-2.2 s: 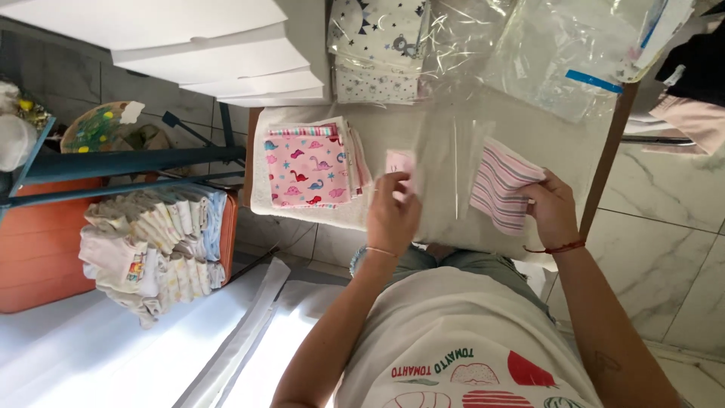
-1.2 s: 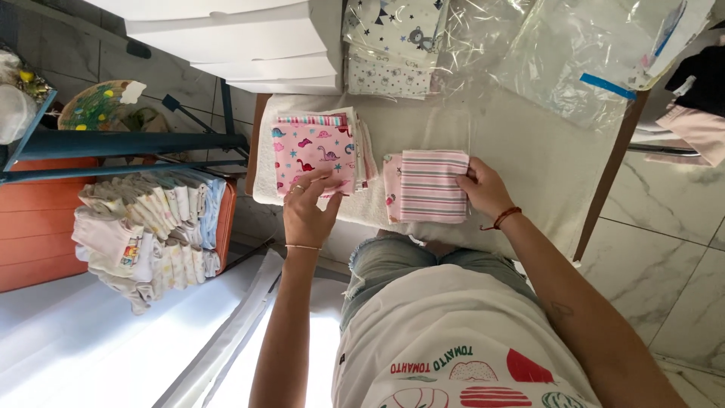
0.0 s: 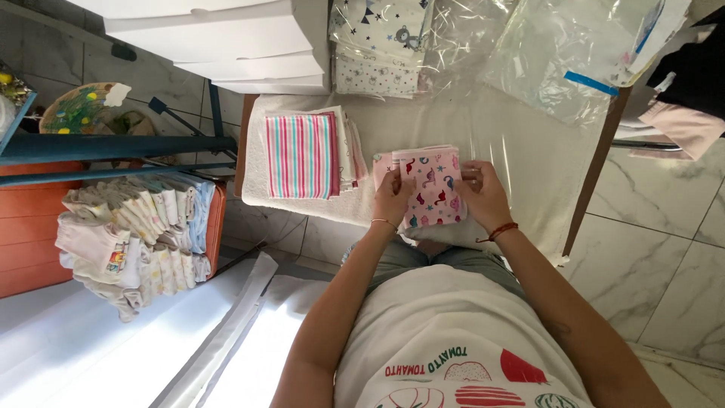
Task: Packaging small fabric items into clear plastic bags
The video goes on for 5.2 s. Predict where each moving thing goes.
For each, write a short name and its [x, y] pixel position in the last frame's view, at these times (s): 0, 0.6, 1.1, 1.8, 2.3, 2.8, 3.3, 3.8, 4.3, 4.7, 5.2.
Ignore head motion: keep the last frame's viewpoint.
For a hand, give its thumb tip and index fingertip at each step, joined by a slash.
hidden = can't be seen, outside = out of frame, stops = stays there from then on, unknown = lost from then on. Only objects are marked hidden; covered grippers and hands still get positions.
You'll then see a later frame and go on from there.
pale pink animal-print cloth: [382, 168] [382, 168] [382, 168] [383, 172] [374, 172] [329, 198] [320, 194] [312, 192] [332, 195] [412, 209] [458, 180]
pink and grey striped cloth: [415, 153] [415, 153] [415, 153] [415, 153] [415, 153] [438, 184] [441, 182] [436, 182] [437, 182] [448, 177] [437, 169]
pink dinosaur-print cloth: [432, 190] [429, 192] [431, 192] [437, 191] [451, 196] [401, 175] stops
left hand: [407, 182]/[402, 172] [399, 179]/[403, 174] [401, 182]/[400, 174] [398, 191]/[386, 193] [365, 195]/[360, 178] [311, 214]/[311, 209] [305, 205]/[302, 201] [297, 203]/[294, 197] [311, 205]/[306, 198] [392, 206]/[387, 181] [423, 191]/[416, 162]
right hand: [455, 179]/[465, 163] [448, 186]/[456, 183] [448, 180]/[462, 171] [446, 188]/[455, 189] [459, 194]/[457, 178] [446, 183]/[454, 166] [435, 179]/[451, 177] [451, 178]/[464, 166] [450, 177]/[459, 168] [457, 173]/[470, 154] [476, 183]/[484, 167]

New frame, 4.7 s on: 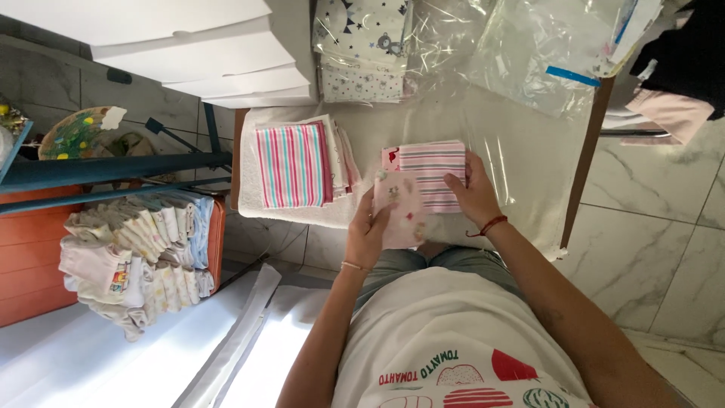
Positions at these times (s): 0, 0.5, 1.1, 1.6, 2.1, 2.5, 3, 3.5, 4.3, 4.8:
pale pink animal-print cloth: [399, 209] [446, 179] [456, 172] [460, 166] [463, 166] [472, 166] stops
pink dinosaur-print cloth: [390, 160] [390, 160] [405, 162] [414, 165] stops
clear plastic bag: [504, 164] [504, 164] [504, 164] [504, 164] [520, 176] [502, 183] [457, 186] [433, 190] [428, 188] [428, 200]
left hand: [384, 208]/[379, 183] [416, 191]/[408, 163] [389, 189]/[383, 178] [455, 218]/[466, 197] [464, 241]/[482, 209] [479, 197]/[467, 177] [394, 206]/[381, 193] [365, 210]/[358, 203] [367, 201]/[359, 197] [437, 213]/[413, 199]
right hand: [446, 171]/[459, 152] [467, 180]/[474, 164] [478, 172]/[480, 158] [568, 175]/[592, 164] [582, 170]/[593, 171] [464, 212]/[466, 213] [498, 190]/[517, 175] [497, 181]/[510, 183] [505, 187]/[502, 184] [464, 207]/[471, 197]

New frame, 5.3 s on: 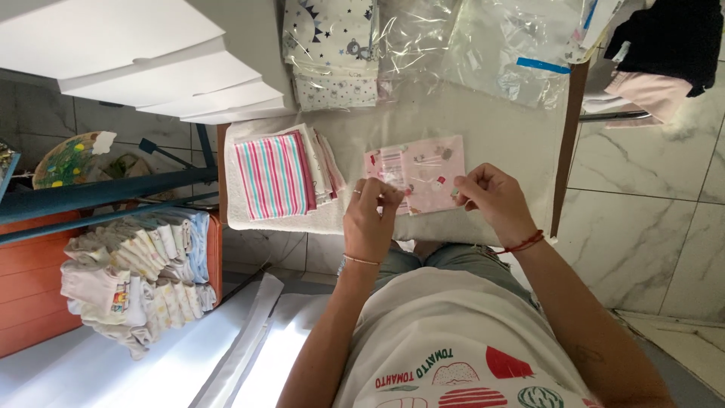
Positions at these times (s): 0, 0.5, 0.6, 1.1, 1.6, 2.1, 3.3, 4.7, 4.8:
pale pink animal-print cloth: [435, 173] [435, 173] [435, 173] [435, 173] [435, 173] [435, 173] [436, 188] [510, 251] [495, 244]
pink and grey striped cloth: [392, 170] [392, 170] [392, 170] [392, 170] [392, 170] [392, 170] [396, 184] [508, 202] [502, 208]
pink dinosaur-print cloth: [373, 165] [373, 165] [373, 165] [373, 165] [373, 165] [373, 165] [375, 186] [510, 178] [505, 189]
clear plastic bag: [421, 176] [424, 165] [422, 160] [435, 142] [471, 155] [463, 172] [357, 231] [435, 138] [434, 132]
left hand: [404, 196]/[392, 203] [402, 195]/[412, 195] [409, 200]/[422, 194] [438, 196]/[463, 168] [500, 212]/[537, 203] [515, 243]/[562, 219] [337, 284]/[327, 238] [471, 200]/[483, 171] [463, 197]/[479, 165]
right hand: [452, 183]/[464, 192] [458, 190]/[476, 196] [455, 193]/[472, 197] [441, 188]/[434, 185] [491, 149]/[459, 122] [415, 165]/[448, 120] [414, 179]/[414, 157] [528, 232]/[520, 228] [511, 236]/[507, 230]

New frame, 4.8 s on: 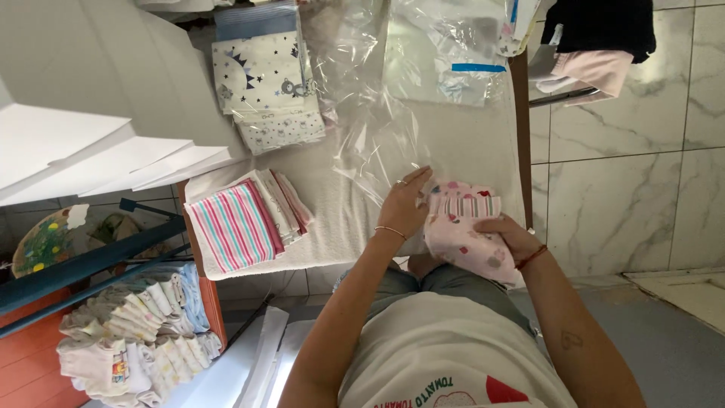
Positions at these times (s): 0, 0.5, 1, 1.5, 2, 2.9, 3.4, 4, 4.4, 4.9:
pale pink animal-print cloth: [467, 245] [472, 229] [471, 184] [456, 207] [450, 213] [440, 182] [424, 170] [430, 193] [429, 196] [440, 205]
pink and grey striped cloth: [468, 206] [476, 184] [487, 137] [462, 164] [449, 181] [448, 139] [444, 130] [431, 148] [427, 143] [423, 145]
pink dinosaur-print cloth: [464, 189] [476, 164] [492, 116] [467, 141] [453, 166] [449, 123] [438, 115] [430, 131] [425, 124] [440, 122]
clear plastic bag: [382, 147] [374, 152] [369, 164] [360, 175] [362, 161] [358, 151] [348, 156] [351, 147] [358, 139] [358, 150]
left hand: [422, 207]/[430, 173] [421, 203]/[446, 174] [420, 206]/[428, 151] [420, 196]/[416, 149] [416, 174]/[421, 135] [411, 185]/[408, 172] [399, 187]/[395, 181] [409, 164]/[410, 149] [403, 169]/[408, 134] [421, 196]/[430, 127]
right hand: [481, 233]/[477, 227] [482, 207]/[479, 199] [488, 162]/[482, 149] [463, 188]/[462, 167] [458, 195]/[457, 183] [453, 171]/[444, 162] [443, 161]/[437, 158] [428, 165]/[426, 160] [420, 168]/[418, 150] [433, 176]/[425, 161]

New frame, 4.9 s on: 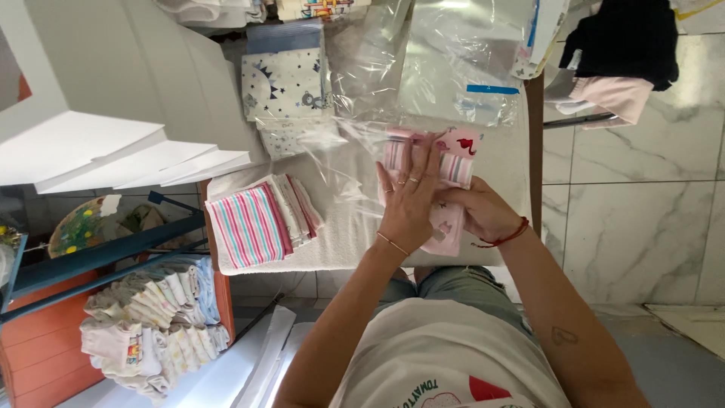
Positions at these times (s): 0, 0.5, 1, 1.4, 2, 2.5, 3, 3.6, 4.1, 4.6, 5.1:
pale pink animal-print cloth: [444, 222] [394, 204] [411, 196] [449, 178] [454, 182] [452, 171] [451, 161] [435, 153] [427, 152] [423, 148] [418, 143]
pink and grey striped cloth: [431, 163] [413, 170] [423, 154] [427, 162] [431, 170] [429, 165] [427, 158] [412, 150] [405, 152] [406, 153] [403, 146]
pink dinosaur-print cloth: [451, 142] [419, 147] [422, 135] [412, 172] [400, 192] [402, 191] [400, 190] [391, 190] [388, 183] stops
clear plastic bag: [368, 164] [399, 184] [440, 189] [440, 195] [427, 203] [426, 199] [431, 198] [417, 191] [411, 187] stops
left hand: [426, 212]/[437, 148] [446, 220]/[472, 162] [499, 269]/[549, 210] [373, 187]/[394, 188] [408, 203]/[404, 213] [406, 205]/[402, 214] [406, 202]/[401, 216] [399, 206]/[390, 217] [404, 211]/[367, 172] stops
right hand: [440, 193]/[434, 178] [435, 204]/[422, 189] [429, 184]/[419, 167] [439, 198]/[411, 184] [423, 223]/[407, 209] [422, 211]/[419, 169] [418, 180]/[415, 156] [420, 192]/[409, 164] [400, 192]/[394, 173] [416, 164]/[411, 172] [413, 183]/[411, 168]

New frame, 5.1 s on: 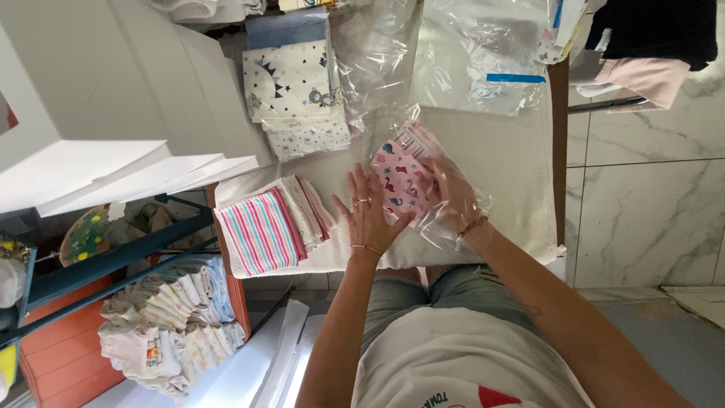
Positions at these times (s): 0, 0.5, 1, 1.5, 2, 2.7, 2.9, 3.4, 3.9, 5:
pale pink animal-print cloth: [431, 141] [427, 141] [448, 163] [432, 150] [434, 147] [434, 154] [434, 154] [417, 276] [417, 224] [413, 226]
pink and grey striped cloth: [415, 144] [406, 149] [430, 161] [417, 160] [413, 157] [423, 168] [423, 168] [397, 245] [390, 191] [393, 193]
pink dinosaur-print cloth: [401, 179] [402, 188] [405, 196] [405, 199] [391, 190] [396, 195] [396, 198] [361, 258] [380, 182] [384, 179]
clear plastic bag: [425, 184] [424, 182] [441, 196] [431, 192] [429, 192] [438, 201] [435, 203] [414, 240] [431, 199] [427, 208]
left hand: [417, 215]/[372, 169] [424, 225]/[388, 173] [455, 213]/[442, 174] [514, 233]/[512, 213] [446, 206]/[464, 187] [433, 249]/[441, 213] [430, 241]/[439, 216] [397, 198]/[400, 200] [397, 232]/[366, 200] [376, 243]/[368, 229]
right hand: [425, 182]/[422, 165] [420, 199]/[408, 169] [443, 229]/[437, 196] [444, 223]/[439, 198] [438, 219]/[437, 193] [456, 281]/[451, 239] [448, 257]/[444, 250] [475, 237]/[471, 226] [491, 201]/[493, 187] [452, 210]/[443, 202]

